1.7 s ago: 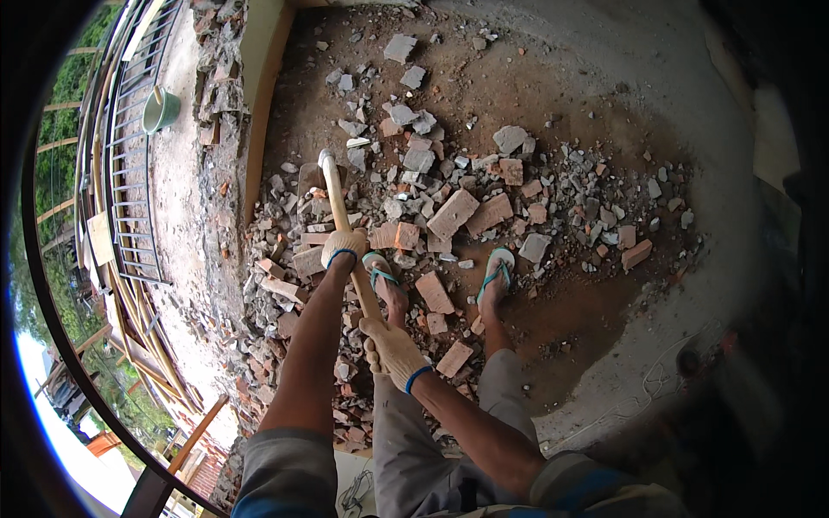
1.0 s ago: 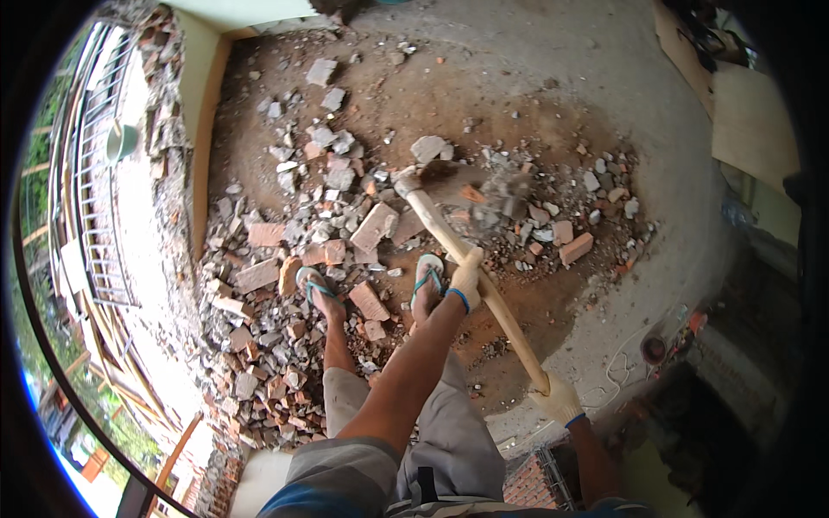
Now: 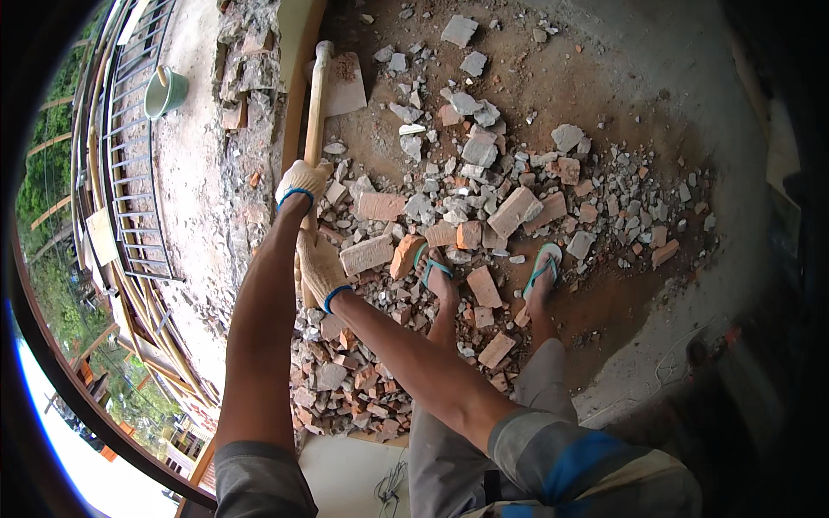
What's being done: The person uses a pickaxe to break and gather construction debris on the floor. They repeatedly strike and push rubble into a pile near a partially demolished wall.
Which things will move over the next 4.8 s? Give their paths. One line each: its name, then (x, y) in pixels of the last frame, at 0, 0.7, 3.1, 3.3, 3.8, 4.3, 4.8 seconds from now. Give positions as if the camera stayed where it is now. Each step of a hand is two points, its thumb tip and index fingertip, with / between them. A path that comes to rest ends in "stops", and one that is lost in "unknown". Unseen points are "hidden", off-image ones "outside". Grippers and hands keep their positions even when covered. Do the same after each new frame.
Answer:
wooden-handled hoe: (313, 145) (366, 247) (524, 462) (520, 469) (524, 453) (544, 462) (549, 469)
broken brick and concrete rubble: (434, 233) (434, 228) (396, 310) stops
left hand: (330, 169)/(316, 182) (390, 265)/(375, 272) (483, 449)/(490, 442) (477, 452)/(490, 445) (484, 427)/(500, 421) (512, 439)/(522, 433) (522, 450)/(533, 439)
right hand: (299, 230)/(299, 247) (374, 334)/(373, 346) (649, 418)/(636, 389) (630, 446)/(614, 424) (628, 447)/(621, 425) (630, 450)/(630, 440) (570, 486)/(565, 475)

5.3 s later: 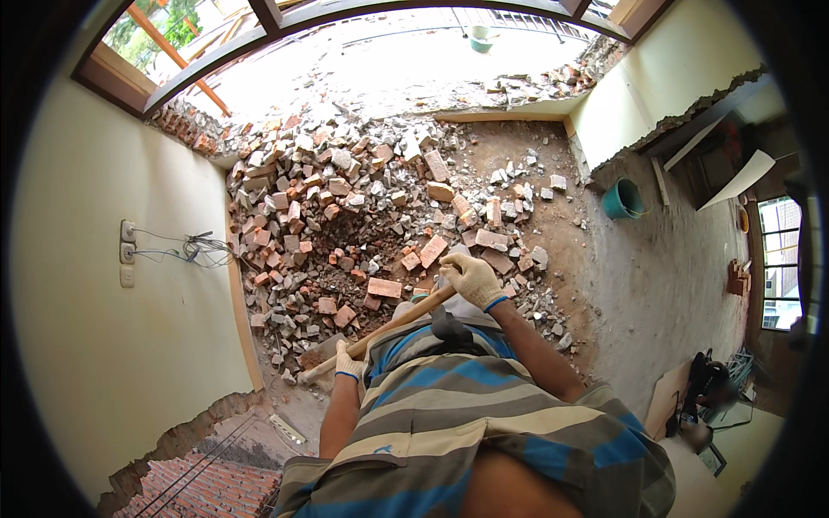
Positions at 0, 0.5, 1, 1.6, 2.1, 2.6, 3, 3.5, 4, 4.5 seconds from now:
wooden-handled hoe: (372, 341) (366, 330) (367, 302) (354, 250) (310, 234) (324, 186) (357, 162) (405, 144) (426, 130) (450, 132)
left hand: (336, 338)/(349, 341) (328, 328)/(339, 333) (326, 308)/(337, 315) (311, 263)/(321, 273) (288, 230)/(298, 245) (308, 175)/(308, 188) (344, 144)/(342, 158) (400, 126)/(394, 136) (438, 122)/(428, 128) (463, 143)/(450, 145)
right hand: (445, 270)/(445, 263) (448, 262)/(448, 258) (449, 226)/(447, 224) (432, 182)/(432, 183) (402, 199)/(403, 202) (412, 204)/(412, 205) (437, 195)/(439, 197) (448, 205)/(454, 206) (401, 182)/(421, 188) (404, 119)/(405, 133)

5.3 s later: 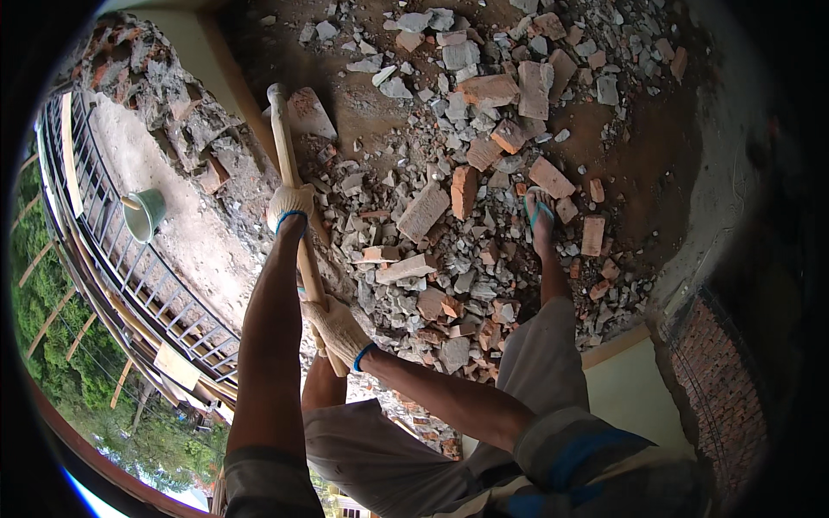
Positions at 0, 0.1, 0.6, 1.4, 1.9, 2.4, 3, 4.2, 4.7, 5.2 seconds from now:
wooden-handled hoe: (295, 214) (307, 231) (370, 278) (619, 181) (568, 188) (303, 173) (344, 261) (662, 168) (504, 167) (276, 53)
broken brick and concrete rubble: (440, 233) (439, 233) (453, 233) (520, 200) (456, 209) (456, 209) (454, 218) (457, 185) (469, 153) (469, 153)
left hand: (310, 188)/(297, 200) (318, 200)/(305, 212) (372, 245)/(362, 256) (558, 116)/(562, 132) (573, 159)/(572, 170) (321, 162)/(320, 176) (354, 250)/(344, 260) (661, 147)/(659, 152) (501, 134)/(502, 151) (317, 67)/(313, 91)
right hand: (302, 303)/(306, 310) (315, 317)/(319, 325) (390, 357)/(394, 365) (702, 297)/(695, 275) (622, 341)/(623, 320) (322, 259)/(333, 264) (361, 362)/(367, 367) (735, 282)/(738, 264) (576, 326)/(574, 320) (279, 114)/(292, 118)

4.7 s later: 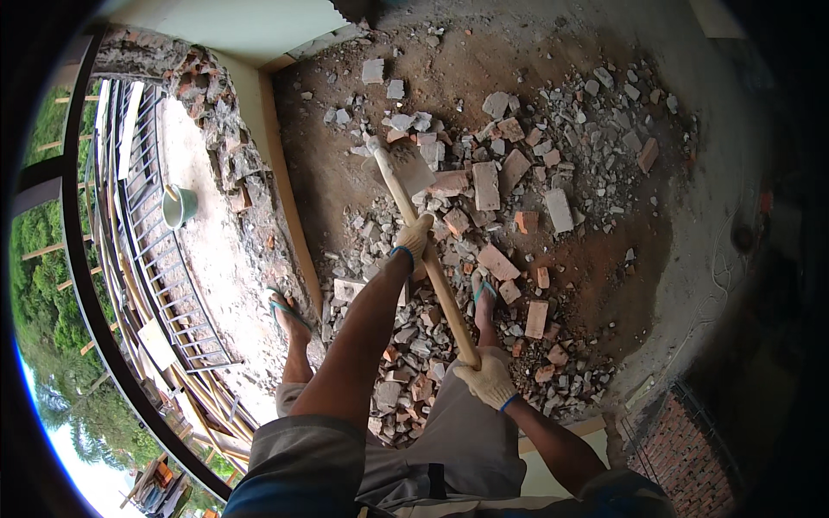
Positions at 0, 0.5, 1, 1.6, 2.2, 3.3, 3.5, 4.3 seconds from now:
wooden-handled hoe: (421, 237) (297, 133) (357, 263) (426, 281) (606, 255) (307, 245) (318, 284) (440, 282)
broken brick and concrete rubble: (447, 240) (447, 240) (434, 256) (457, 246) (456, 262) (404, 277) (404, 277) (461, 257)
left hand: (431, 215)/(432, 228) (321, 148)/(316, 164) (375, 260)/(366, 268) (428, 262)/(424, 271) (585, 221)/(584, 229) (322, 248)/(314, 258) (333, 294)/(325, 302) (425, 244)/(428, 254)
right hand: (459, 366)/(466, 365) (289, 174)/(296, 179) (344, 341)/(351, 346) (448, 335)/(451, 344) (692, 355)/(697, 345) (307, 301)/(312, 311) (320, 348)/(325, 356) (488, 347)/(496, 352)

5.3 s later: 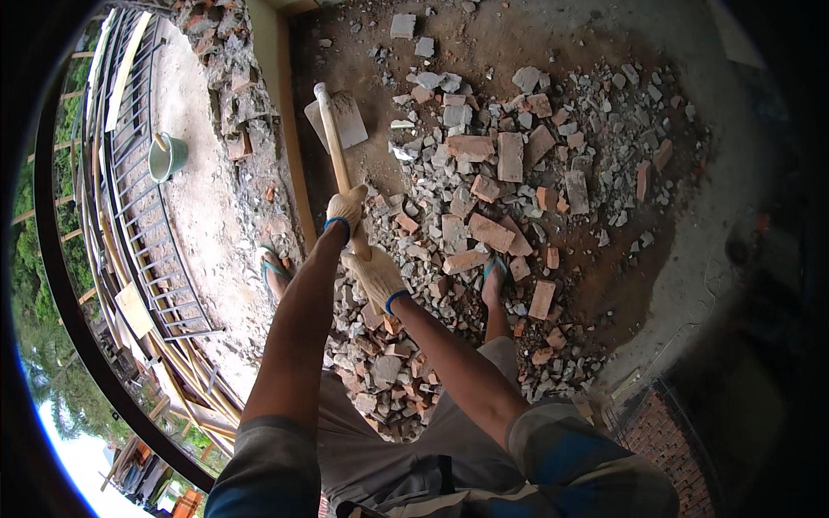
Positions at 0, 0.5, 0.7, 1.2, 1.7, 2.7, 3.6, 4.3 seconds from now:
wooden-handled hoe: (346, 192) (378, 271) (400, 288) (489, 264) (633, 247) (310, 227) (404, 281) (559, 260)
broken brick and concrete rubble: (440, 233) (435, 236) (440, 239) (516, 225) (517, 228) (433, 250) (469, 240) (453, 252)
left hand: (367, 187)/(363, 205) (396, 277)/(381, 281) (417, 297)/(403, 298) (459, 210)/(461, 221) (618, 220)/(613, 225) (322, 244)/(311, 255) (401, 247)/(400, 254) (551, 219)/(551, 225)
right hand: (348, 260)/(356, 268) (376, 340)/(375, 347) (397, 357)/(398, 360) (543, 332)/(546, 345) (706, 329)/(709, 323) (305, 309)/(310, 316) (441, 341)/(450, 358) (617, 377)/(623, 364)

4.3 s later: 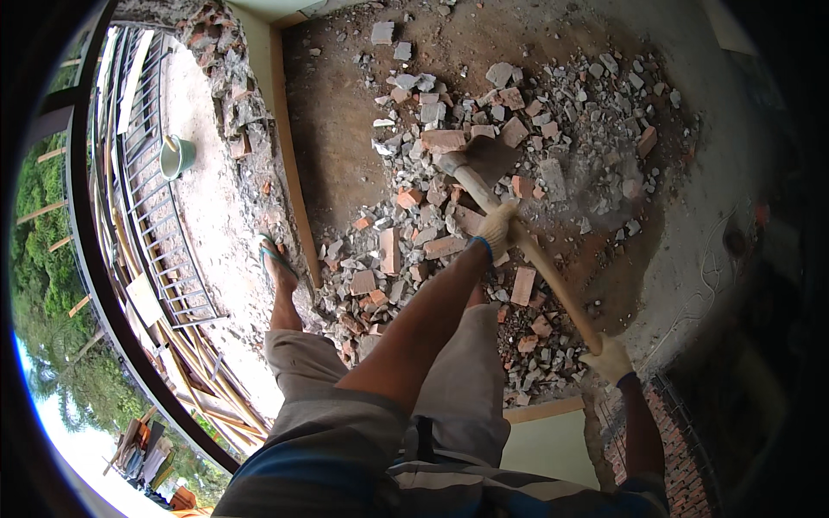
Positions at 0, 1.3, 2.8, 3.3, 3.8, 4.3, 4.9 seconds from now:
wooden-handled hoe: (521, 240) (385, 283) (303, 201) (332, 293) (379, 263) (566, 234) (331, 190)
left hand: (512, 201)/(514, 208) (404, 293)/(394, 300) (323, 194)/(313, 204) (342, 294)/(333, 299) (388, 241)/(388, 250) (564, 207)/(566, 218) (353, 192)/(351, 204)
right hand: (585, 357)/(594, 345) (388, 335)/(384, 351) (306, 269)/(309, 278) (328, 342)/(326, 354) (389, 307)/(396, 316) (627, 360)/(636, 344) (341, 256)/(348, 267)

